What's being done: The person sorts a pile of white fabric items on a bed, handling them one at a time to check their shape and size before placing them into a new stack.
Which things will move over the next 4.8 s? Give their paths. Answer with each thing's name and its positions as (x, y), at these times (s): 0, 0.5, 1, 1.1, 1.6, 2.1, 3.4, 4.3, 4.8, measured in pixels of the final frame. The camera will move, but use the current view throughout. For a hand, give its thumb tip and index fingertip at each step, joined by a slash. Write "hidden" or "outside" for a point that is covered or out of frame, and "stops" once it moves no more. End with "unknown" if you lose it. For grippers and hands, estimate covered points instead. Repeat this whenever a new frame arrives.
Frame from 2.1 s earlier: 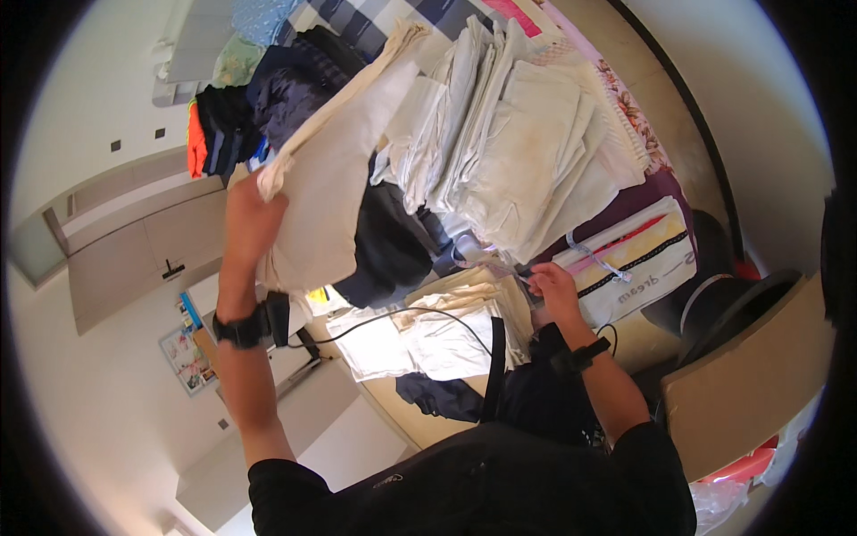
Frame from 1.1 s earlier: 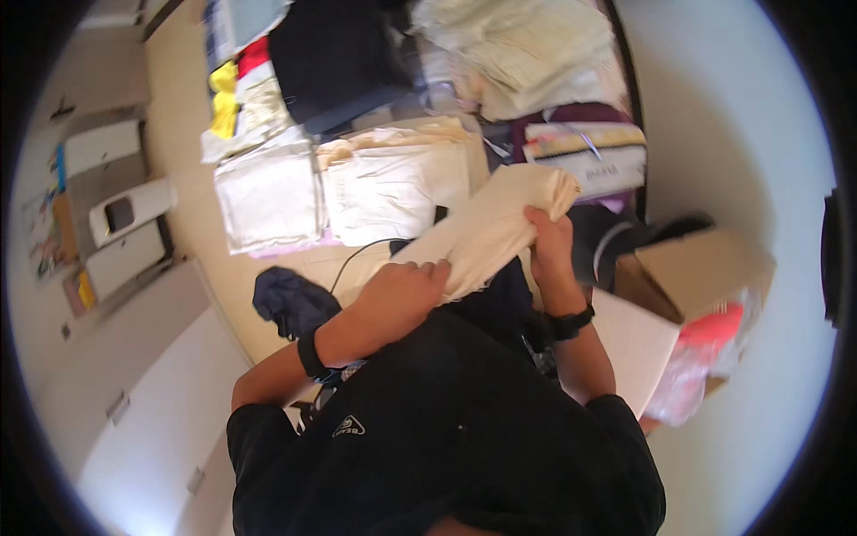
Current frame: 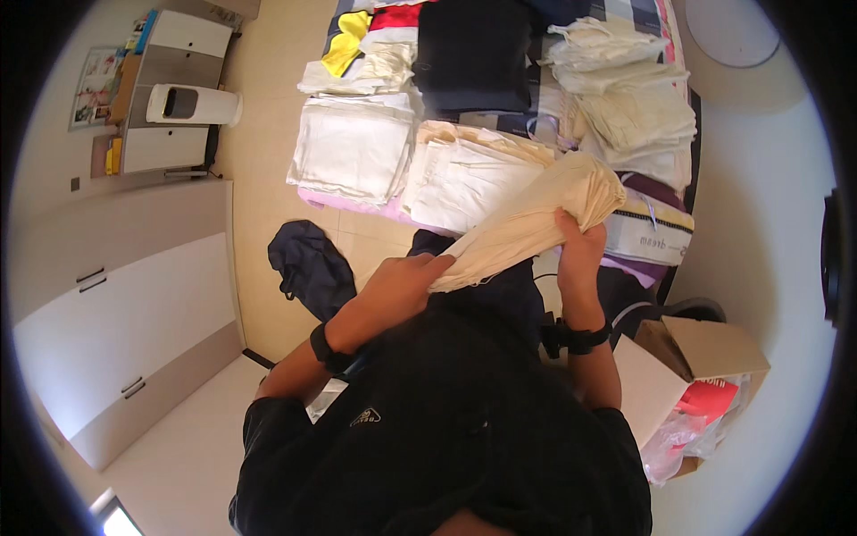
bundle of cream cloths: (522, 222) (361, 177) (368, 176) (377, 191) (453, 249) (644, 265) (643, 239) (648, 228) (648, 228)
single cream cloth: hidden hidden hidden hidden hidden hidden (643, 239) (641, 258) (654, 231)
left hand: (422, 287)/(450, 258) (308, 239)/(321, 215) (299, 214)/(311, 198) (305, 213)/(319, 199) (368, 236)/(388, 234) (563, 257)/(595, 257) (667, 204)/(678, 194) (660, 233)/(674, 240) (661, 142)/(663, 132)
right hand: (560, 211)/(565, 196) (415, 167)/(425, 151) (412, 192)/(425, 176) (429, 212)/(442, 199) (510, 282)/(523, 274) (672, 284)/(678, 270) (623, 262)/(625, 265) (631, 272)/(638, 289) (650, 280)/(652, 270)

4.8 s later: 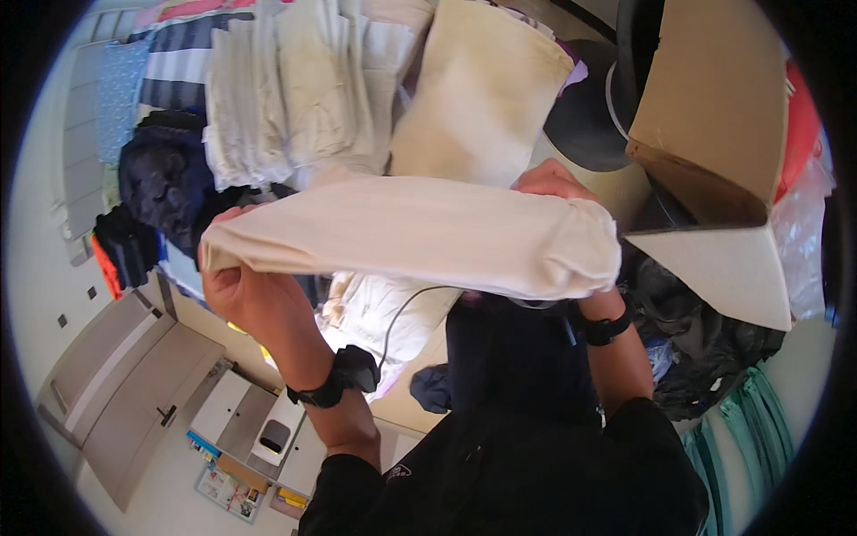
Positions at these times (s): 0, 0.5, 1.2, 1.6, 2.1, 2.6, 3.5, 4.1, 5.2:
single cream cloth: (415, 234) (306, 392) (363, 524) outside (607, 514) (496, 502) (349, 496) (371, 477) (393, 286)
left hand: (246, 229)/(235, 214) (236, 354)/(196, 331) (379, 525)/(389, 502) (542, 525)/(556, 535) (588, 532)/(587, 514) (499, 513)/(488, 497) (312, 498)/(305, 490) (323, 487)/(318, 478) (349, 310)/(335, 304)
right hand: (530, 219)/(517, 196) (376, 462)/(346, 454) (425, 520)/outside outside (598, 512)/(581, 503) (523, 505)/(510, 493) (448, 507)/(445, 487) (446, 453)/(444, 438) (435, 206)/(441, 193)

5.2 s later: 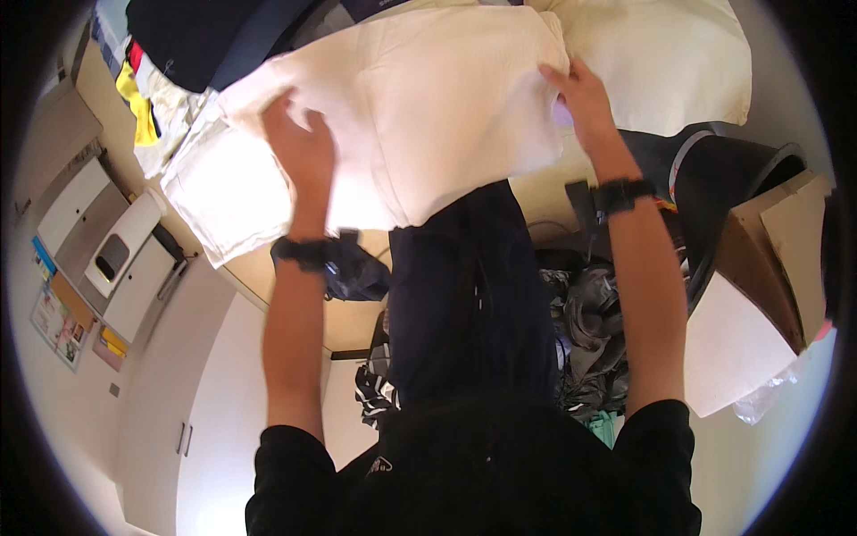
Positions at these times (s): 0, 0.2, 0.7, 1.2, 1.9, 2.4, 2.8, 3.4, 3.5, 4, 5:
single cream cloth: (408, 114) (395, 105) (416, 107) (411, 106) (473, 130) (488, 127) (467, 130) (447, 129) (441, 127) (440, 137) (392, 123)
left hand: (311, 111)/(295, 90) (447, 134)/(452, 109) (554, 81)/(520, 36) (530, 91)/(496, 28) (548, 55)/(534, 6) (542, 65)/(489, 16) (521, 72)/(474, 21) (520, 28)/(471, 30) (521, 26)/(472, 32) (528, 57)/(473, 58) (414, 39)/(426, 21)
right hand: (544, 71)/(548, 65) (560, 127)/(556, 120) (531, 214)/(528, 202) (490, 263)/(491, 239) (512, 186)/(528, 164) (483, 248)/(487, 225) (451, 261)/(451, 222) (464, 255)/(460, 201) (462, 258)/(448, 206) (448, 256)/(423, 207) (479, 257)/(486, 211)

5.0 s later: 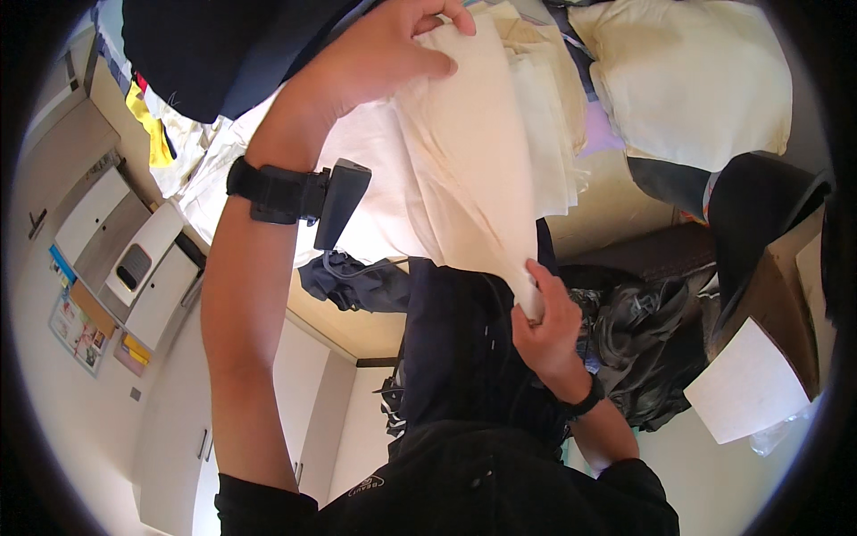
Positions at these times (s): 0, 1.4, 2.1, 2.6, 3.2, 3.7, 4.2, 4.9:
single cream cloth: (435, 161) (392, 148) (362, 217) (476, 152) (443, 150) (409, 133) (422, 145) (494, 146)
left hand: (458, 64)/(471, 41) (431, 158)/(424, 158) (344, 237)/(343, 207) (569, 161)/(548, 123) (522, 160)/(539, 142) (371, 172)/(410, 172) (403, 246)/(398, 222) (556, 191)/(525, 154)
right hand: (523, 300)/(533, 257) (499, 163)/(517, 133) (409, 362)/(399, 282) (592, 213)/(605, 156) (506, 217)/(565, 136) (374, 182)/(392, 110) (406, 163)/(431, 105) (645, 201)/(637, 187)

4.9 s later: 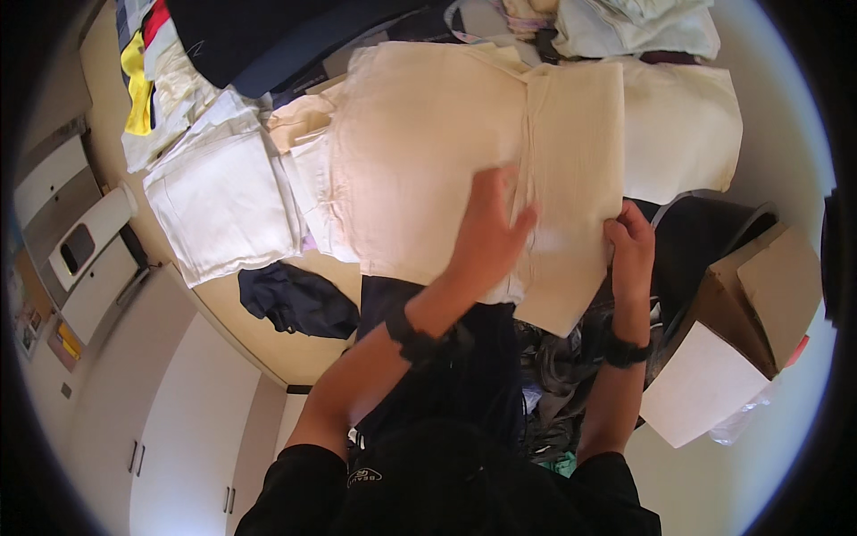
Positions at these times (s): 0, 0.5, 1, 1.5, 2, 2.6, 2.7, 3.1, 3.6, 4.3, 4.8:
single cream cloth: (482, 167) (505, 153) (521, 157) (539, 184) (586, 235) (573, 192) (564, 188) (513, 175) (473, 163) (493, 177) (499, 186)
left hand: (540, 207)/(515, 175) (566, 138)/(552, 132) (584, 185)/(573, 171) (648, 257)/(641, 252) (691, 184)/(676, 177) (616, 119)/(606, 106) (600, 114)/(590, 98) (509, 88)/(502, 78) (467, 81)/(461, 72) (545, 95)/(576, 90) (537, 87)/(577, 86)
right hand: (609, 224)/(603, 212) (587, 215)/(585, 191) (554, 258)/(556, 218) (566, 269)/(595, 242) (616, 299)/(625, 281) (534, 334)/(569, 282) (519, 342)/(555, 286) (460, 311)/(486, 255) (493, 264)/(518, 228) (522, 247)/(526, 239) (521, 263)/(522, 256)

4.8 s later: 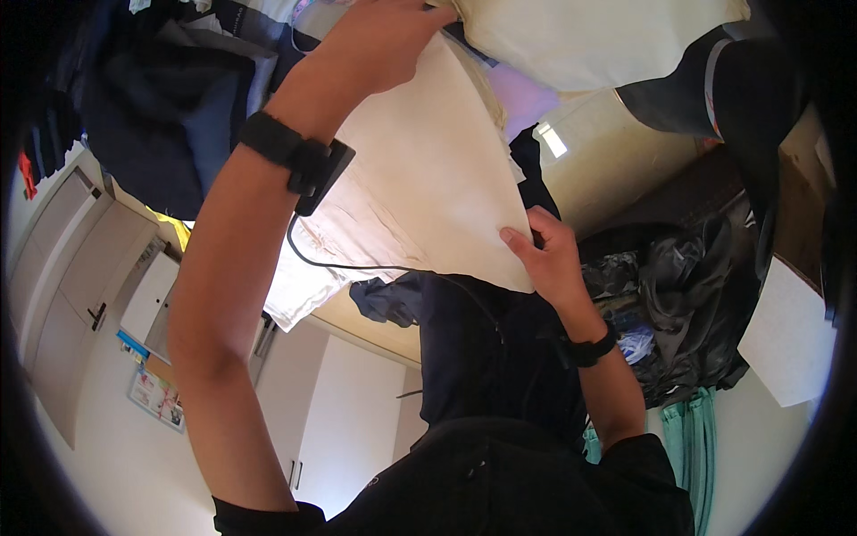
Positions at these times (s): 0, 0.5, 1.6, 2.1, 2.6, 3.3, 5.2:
single cream cloth: (422, 174) (424, 164) (367, 196) (289, 240) (316, 217) (323, 196) (292, 362)
left hand: (401, 45)/(443, 6) (408, 25)/outside (344, 24)/(363, 20) (213, 147)/(189, 149) (239, 165)/(231, 139) (276, 181)/(256, 173) (227, 356)/(234, 336)
right hand: (505, 233)/(507, 223) (507, 231)/(512, 227) (451, 339)/(446, 299) (391, 372)/(357, 342) (361, 332)/(327, 302) (425, 274)/(439, 246) (312, 421)/(276, 390)

